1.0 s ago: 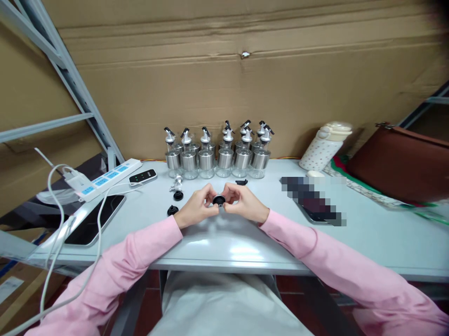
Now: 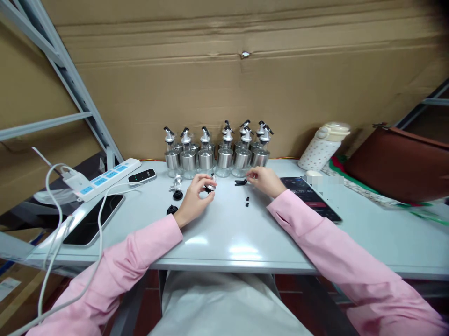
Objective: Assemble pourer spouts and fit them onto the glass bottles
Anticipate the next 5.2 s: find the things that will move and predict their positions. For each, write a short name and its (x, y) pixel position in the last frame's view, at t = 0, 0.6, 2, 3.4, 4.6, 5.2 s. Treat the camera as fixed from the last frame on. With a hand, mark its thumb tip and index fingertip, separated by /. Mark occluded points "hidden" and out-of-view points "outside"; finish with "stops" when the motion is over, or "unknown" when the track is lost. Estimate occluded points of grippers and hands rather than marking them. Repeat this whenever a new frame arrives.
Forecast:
silver pourer spout: (210, 184) (209, 185) (216, 195) (218, 199) (217, 201) (219, 186)
black round stopper: (208, 189) (203, 189) (210, 196) (211, 201) hidden (210, 187)
black flip lever: (241, 182) (230, 188) (223, 192) (225, 197) (224, 196) (227, 181)
left hand: (212, 193)/(217, 188) (210, 191)/(209, 179) (223, 201)/(219, 191) (226, 208)/(224, 197) (222, 206)/(217, 202) (220, 199)/(218, 182)
right hand: (248, 178)/(245, 178) (236, 188)/(235, 189) (226, 193)/(223, 190) (227, 200)/(223, 194) (224, 206)/(220, 195) (229, 179)/(226, 177)

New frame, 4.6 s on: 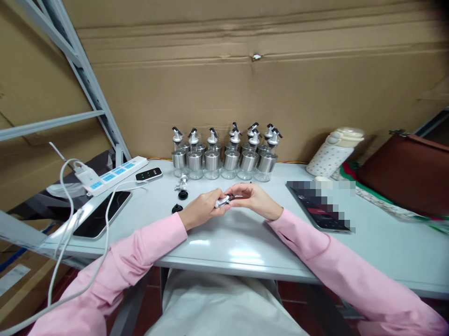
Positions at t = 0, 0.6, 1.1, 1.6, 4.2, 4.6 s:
silver pourer spout: (222, 202) (225, 188) hidden hidden (227, 176) (226, 176)
black flip lever: (230, 197) (234, 183) hidden hidden hidden hidden
left hand: (227, 207)/(222, 203) (226, 200)/(224, 183) (235, 238)/(242, 211) (234, 237)/(241, 210) unknown
right hand: (229, 207)/(226, 196) (236, 180)/(233, 178) (217, 123)/(214, 122) unknown

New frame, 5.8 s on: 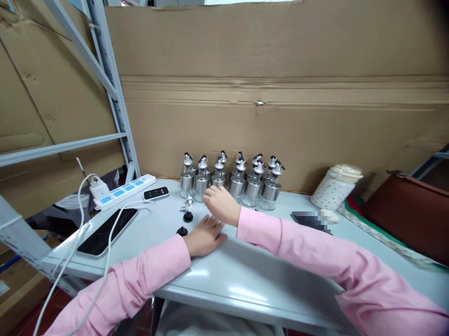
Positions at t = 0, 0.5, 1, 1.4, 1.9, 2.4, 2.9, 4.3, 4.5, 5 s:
silver pourer spout: (186, 207) (189, 207) (221, 209) (229, 213) (229, 220) (232, 226) (234, 233) (243, 213) (243, 213) (239, 216)
small black spout tip: (259, 232) (259, 232) (259, 232) (259, 232) (259, 232) (258, 229) (241, 224) hidden hidden hidden
black round stopper: (187, 217) (187, 217) (187, 217) (187, 217) (187, 217) (187, 217) (187, 217) (225, 219) (228, 221) (230, 216)
left hand: (226, 237)/(229, 225) (226, 237)/(228, 227) (223, 216)/(225, 218) (231, 232)/(229, 218) (232, 233)/(223, 231) (232, 242)/(226, 233) (233, 246)/(228, 236) (227, 226)/(221, 216) (229, 227)/(223, 216) (226, 221)/(220, 216)
right hand: (207, 203)/(206, 202) (195, 206)/(198, 206) (230, 215)/(229, 224) (229, 223)/(232, 231) (239, 223)/(241, 229) (257, 231)/(256, 228) (241, 221)/(236, 219) (250, 208)/(243, 207) (249, 210)/(242, 209) (244, 211)/(241, 212)

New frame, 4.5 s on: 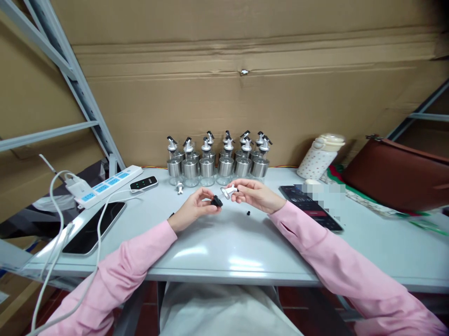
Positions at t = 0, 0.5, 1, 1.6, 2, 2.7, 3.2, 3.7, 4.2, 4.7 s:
silver pourer spout: (229, 192) (226, 195) (221, 199) (224, 194) (220, 204) (219, 209) (219, 214) (220, 212) (213, 197) (208, 195)
black round stopper: (216, 202) (218, 197) (214, 201) (220, 195) (219, 198) (219, 203) (218, 208) (220, 206) (213, 203) (204, 201)
left hand: (218, 208)/(212, 198) (215, 202)/(210, 199) (214, 203)/(210, 198) (216, 198)/(213, 195) (218, 203)/(217, 194) (220, 208)/(217, 202) (218, 216)/(216, 207) (218, 212)/(217, 204) (215, 208)/(221, 201) (206, 205)/(213, 199)
right hand: (237, 188)/(231, 188) (232, 190)/(230, 192) (227, 192)/(225, 195) (220, 203)/(220, 191) (219, 204)/(218, 196) (220, 211)/(218, 201) (221, 216)/(222, 208) (221, 215)/(223, 206) (237, 192)/(230, 190) (246, 192)/(246, 191)

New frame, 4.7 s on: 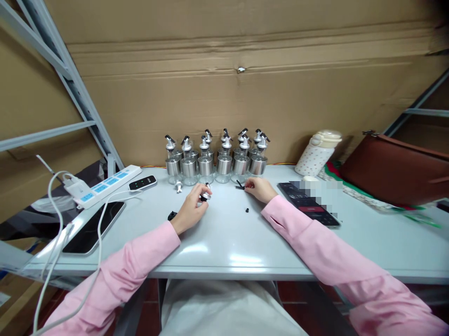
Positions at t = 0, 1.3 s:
silver pourer spout: (206, 193) (216, 205)
black round stopper: (203, 199) (208, 207)
black flip lever: (240, 186) (223, 204)
left hand: (205, 203)/(212, 197) (217, 207)/(217, 197)
right hand: (245, 189)/(245, 189) (224, 212)/(227, 201)

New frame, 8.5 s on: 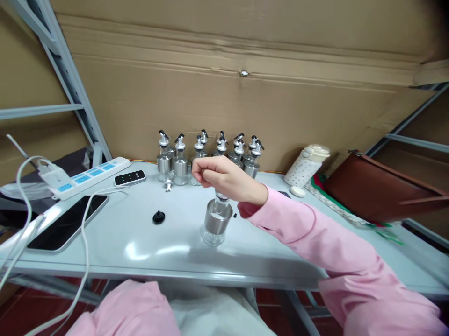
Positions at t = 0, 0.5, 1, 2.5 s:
silver pourer spout: (222, 197) (223, 197) (212, 178) (183, 138)
black flip lever: hidden hidden (215, 169) (184, 131)
glass bottle with steel sleeve: (217, 220) (217, 222) (206, 211) hidden
right hand: (207, 176)/(205, 182) (212, 176)/(216, 180) (210, 187)/(206, 166) (180, 172)/(180, 172)

